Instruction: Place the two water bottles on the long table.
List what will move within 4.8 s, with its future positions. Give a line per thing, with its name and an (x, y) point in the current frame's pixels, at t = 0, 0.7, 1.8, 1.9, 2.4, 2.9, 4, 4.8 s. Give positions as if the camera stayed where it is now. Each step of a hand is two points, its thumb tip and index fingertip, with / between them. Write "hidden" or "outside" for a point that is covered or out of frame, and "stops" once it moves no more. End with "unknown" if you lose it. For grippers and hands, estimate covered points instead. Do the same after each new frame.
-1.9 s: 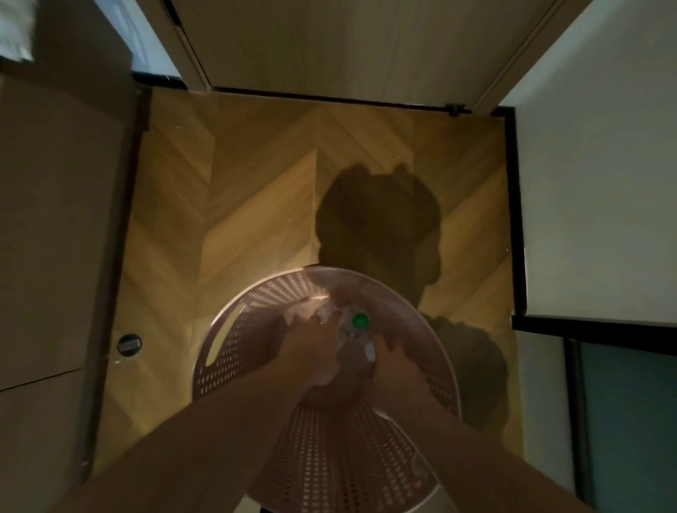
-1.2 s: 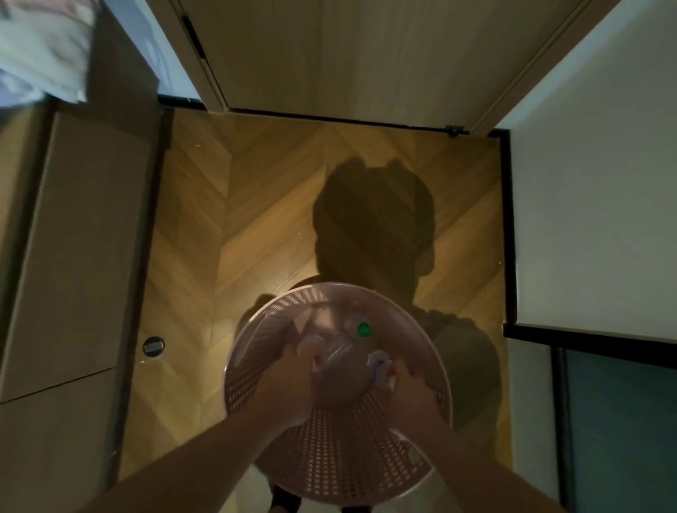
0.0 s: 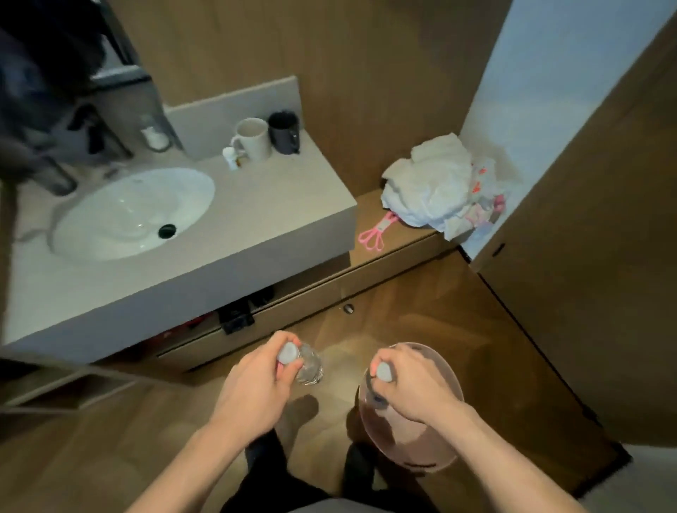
clear water bottle with white cap: (303, 363) outside outside outside hidden hidden hidden hidden
blue-label water bottle: (379, 385) outside outside outside hidden hidden hidden hidden
left hand: (301, 357)/(299, 347) outside outside unknown
right hand: (375, 380)/(373, 371) outside outside outside outside unknown

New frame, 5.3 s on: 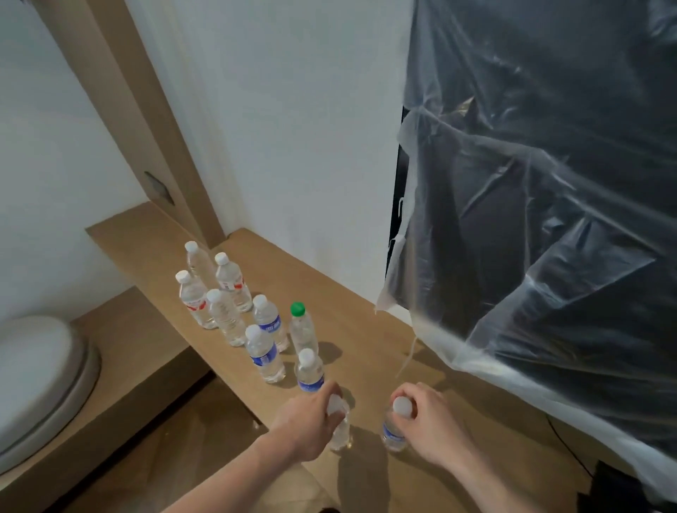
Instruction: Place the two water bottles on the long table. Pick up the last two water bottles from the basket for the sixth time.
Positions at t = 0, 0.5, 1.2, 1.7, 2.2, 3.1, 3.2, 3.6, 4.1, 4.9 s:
clear water bottle with white cap: (338, 425) (324, 399) (332, 431) hidden hidden hidden hidden hidden hidden hidden
blue-label water bottle: (397, 425) (358, 391) (381, 428) hidden hidden hidden hidden hidden hidden hidden
left hand: (346, 411)/(340, 397) (333, 402)/(339, 387) outside unknown
right hand: (389, 413)/(395, 409) (367, 393)/(373, 380) outside unknown

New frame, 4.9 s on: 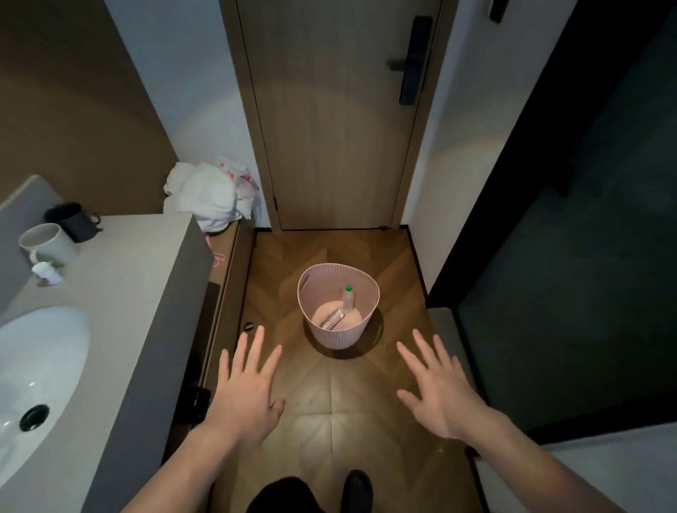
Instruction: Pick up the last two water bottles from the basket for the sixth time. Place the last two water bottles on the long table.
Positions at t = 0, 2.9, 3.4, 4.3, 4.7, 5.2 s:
water bottle with green-and-white cap: (332, 318) (322, 280) (291, 218) (309, 438) outside hidden
green-capped water bottle: (348, 298) (346, 277) (322, 236) (273, 381) outside hidden
left hand: (288, 394)/(279, 338) (324, 282)/(315, 290) (295, 226)/(287, 236) (284, 456)/(289, 479) outside unknown
right hand: (395, 385)/(399, 336) (350, 278)/(346, 275) (321, 237)/(316, 234) (270, 383)/(268, 385) outside unknown

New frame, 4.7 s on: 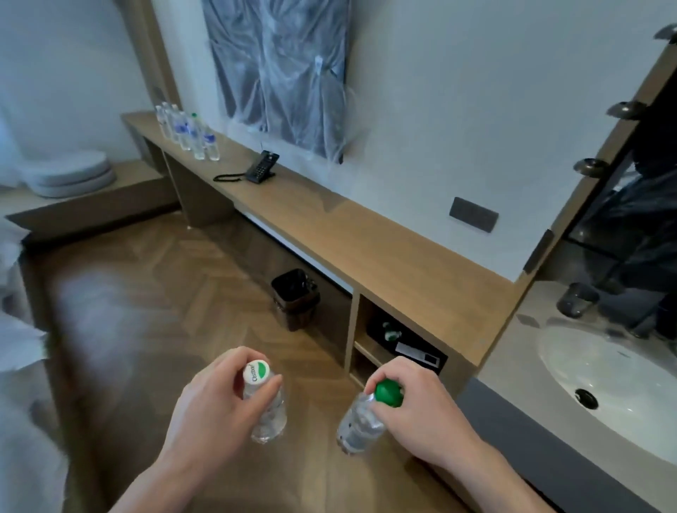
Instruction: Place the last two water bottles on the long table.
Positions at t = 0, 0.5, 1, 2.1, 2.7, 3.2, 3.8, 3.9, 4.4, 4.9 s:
water bottle with green-and-white cap: (263, 402) (195, 260) (141, 199) (106, 117) (78, 100) (84, 87) (104, 75) (109, 77) (134, 94) (150, 107)
green-capped water bottle: (366, 419) (286, 295) (229, 224) (173, 157) (141, 132) (141, 119) (153, 91) (156, 88) (184, 101) (195, 128)
left hand: (280, 383)/(264, 383) (200, 249)/(189, 245) (144, 186)/(136, 186) (110, 111)/(104, 112) (82, 96)/(78, 95) (88, 82)/(86, 83) (109, 70)/(107, 71) (114, 72)/(112, 72) (141, 95)/(138, 92) (155, 106)/(154, 105)
right hand: (370, 401)/(367, 398) (277, 258)/(270, 256) (213, 183)/(205, 181) (156, 126)/(152, 121) (121, 102)/(120, 99) (121, 89)/(119, 86) (136, 67)/(134, 63) (140, 64)/(138, 60) (170, 80)/(168, 78) (183, 107)/(180, 104)

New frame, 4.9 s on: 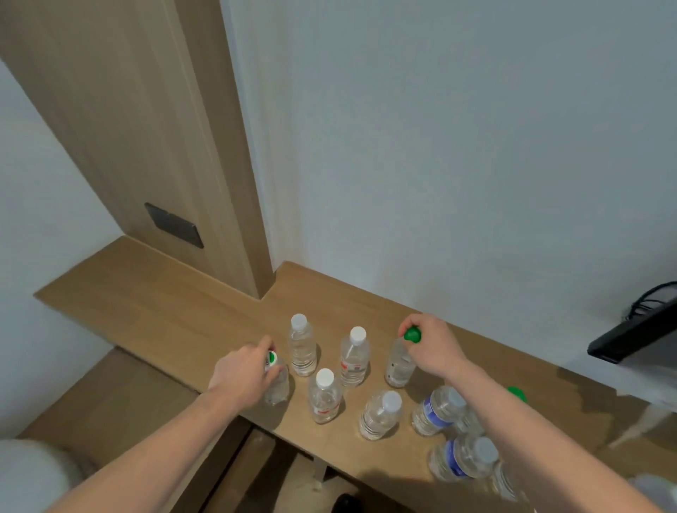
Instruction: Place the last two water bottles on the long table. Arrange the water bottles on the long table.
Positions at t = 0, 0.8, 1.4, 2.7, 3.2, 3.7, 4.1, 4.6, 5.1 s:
green-capped water bottle: (403, 359) (396, 371) stops
red-label water bottle: (325, 397) (330, 396) (313, 245) (302, 256) (305, 253) (302, 256) (302, 248) stops
red-label water bottle: (354, 356) (354, 356) (351, 351) (323, 266) (325, 262) (319, 255) stops
left hand: (285, 361)/(272, 353) (337, 380)/(335, 362) (323, 206)/(311, 205) (308, 228)/(296, 223) (299, 229)/(310, 223) (295, 230)/(305, 223) (290, 249)/(300, 230) (290, 319)/(301, 303) (283, 343)/(288, 322)
right hand: (404, 340)/(398, 338) (387, 329)/(387, 305) (351, 328)/(353, 327) (330, 247)/(322, 243) (327, 245)/(331, 237) (318, 239)/(326, 228) (325, 263)/(327, 245) (384, 376)/(388, 354) (406, 415)/(410, 381)

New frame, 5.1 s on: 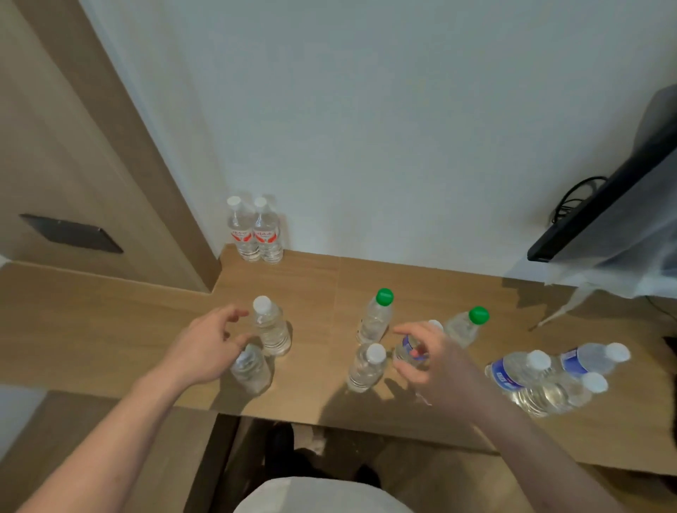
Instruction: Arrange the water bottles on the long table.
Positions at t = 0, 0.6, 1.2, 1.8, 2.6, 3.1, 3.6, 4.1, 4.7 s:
water bottle with green-and-white cap: (251, 369) (256, 370) (290, 307) (308, 275) (296, 234) (292, 235) (295, 218) stops
green-capped water bottle: (376, 317) (376, 317) (376, 317) (375, 318) (371, 301) (369, 301) (368, 295) (379, 306) (336, 249)
green-capped water bottle: (463, 329) (463, 329) (463, 329) (463, 329) (463, 329) (463, 329) (463, 329) (460, 329) (399, 266)
left hand: (251, 331)/(250, 308) (261, 364)/(258, 351) (294, 289)/(290, 275) (316, 255)/(309, 246) (296, 213)/(296, 205) (283, 213)/(291, 207) (348, 237)/(351, 222) (374, 297)/(392, 286) (336, 237)/(339, 225)
right hand: (394, 362)/(390, 330) (387, 329)/(386, 292) (383, 324)/(386, 295) (380, 306)/(378, 288) (376, 291)/(378, 282) (374, 297)/(375, 285) (445, 299)/(451, 273) (469, 322)/(468, 309) (407, 255)/(400, 248)

